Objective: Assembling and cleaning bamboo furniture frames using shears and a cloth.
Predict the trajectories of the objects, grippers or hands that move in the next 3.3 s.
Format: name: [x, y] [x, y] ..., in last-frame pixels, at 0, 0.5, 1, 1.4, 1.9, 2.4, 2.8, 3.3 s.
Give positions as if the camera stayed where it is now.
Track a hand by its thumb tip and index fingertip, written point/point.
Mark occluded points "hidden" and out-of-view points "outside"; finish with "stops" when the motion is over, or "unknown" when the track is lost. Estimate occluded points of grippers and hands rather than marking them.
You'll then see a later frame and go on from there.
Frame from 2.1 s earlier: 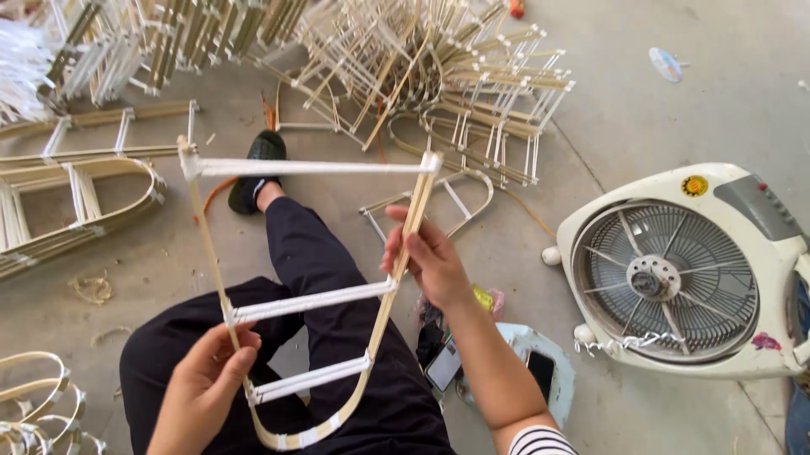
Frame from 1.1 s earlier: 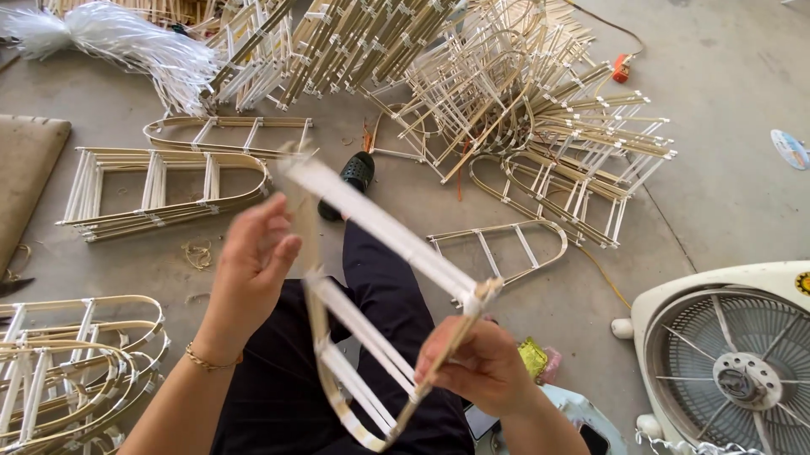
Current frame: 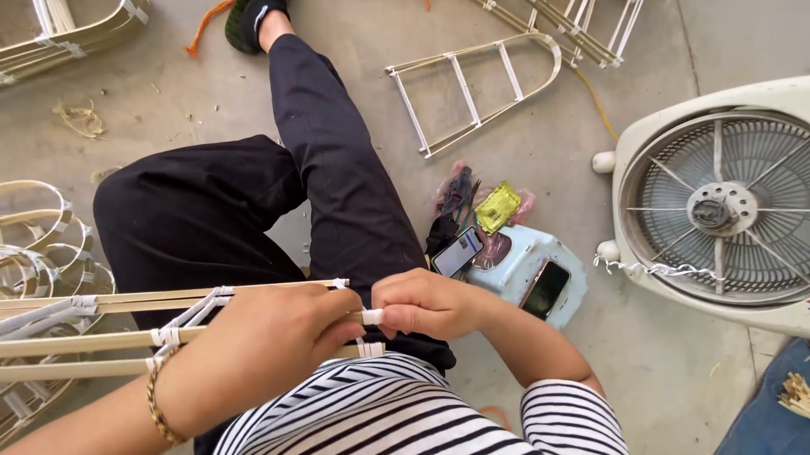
arched bamboo frame with white rungs: [158, 326] [234, 322] [243, 303] [249, 260] [171, 264] [250, 340] [263, 355] [269, 359]
red-handled pruning shears: hidden [408, 196] [408, 196] [394, 216] [441, 201] [389, 239] [380, 275] [379, 284]
left hand: [358, 330]/[352, 314] [338, 370]/[337, 344] [321, 351]/[321, 325] [243, 251]/[258, 217] [207, 214]/[222, 182] [299, 236]/[319, 218] [308, 249]/[325, 234] [317, 261]/[329, 258]
right hand: [386, 317]/[393, 331] [374, 374]/[381, 372] [374, 331]/[366, 330] [401, 238]/[408, 223] [444, 203]/[444, 187] [414, 273]/[412, 231] [399, 335]/[377, 267] [401, 333]/[374, 262]

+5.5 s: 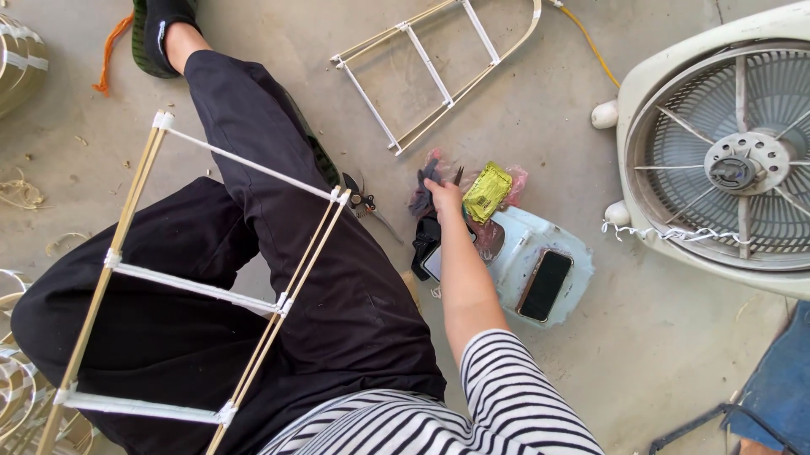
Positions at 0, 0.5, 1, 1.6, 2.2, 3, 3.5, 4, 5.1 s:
arched bamboo frame with white rungs: hidden [178, 170] [71, 208] [136, 205] [172, 287] [153, 326] [39, 423] [127, 411] [63, 437]
dark grey cloth: [427, 187] [295, 270] [189, 349] [214, 303] [117, 293] [125, 328] [155, 371] [111, 359] [165, 321]
right hand: [426, 177]/[429, 183] [287, 255]/[278, 241] [157, 356]/[153, 339] [170, 303]/[154, 246] [104, 321]/[126, 301] [103, 326]/[102, 305] [127, 404]/[100, 353] [77, 355]/[54, 312] [136, 332]/[133, 294]

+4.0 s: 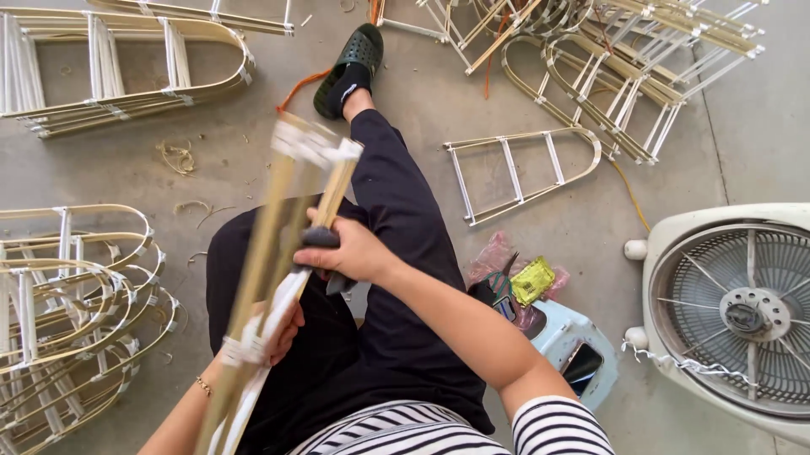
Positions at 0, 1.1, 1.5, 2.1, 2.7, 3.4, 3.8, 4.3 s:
arched bamboo frame with white rungs: [266, 316] [310, 276] [308, 287] [304, 293] [309, 328] [339, 291] [369, 197] [349, 200]
dark grey cloth: [327, 249] [367, 237] [370, 254] [364, 215] [316, 242] [338, 222] [374, 222] [328, 230]
left hand: [292, 305]/[296, 324] [242, 331]/[223, 290] [276, 394]/[253, 349] [299, 268]/[316, 267] [298, 301]/[310, 307] [297, 285]/[318, 294] [290, 302]/[309, 281] [285, 314]/[303, 295]
right hand: [307, 238]/[309, 204] [360, 232]/[348, 215] [358, 245]/[345, 232] [356, 210]/[344, 192] [313, 230]/[319, 206] [338, 225]/[332, 223] [370, 216]/[368, 202] [316, 228]/[326, 211]

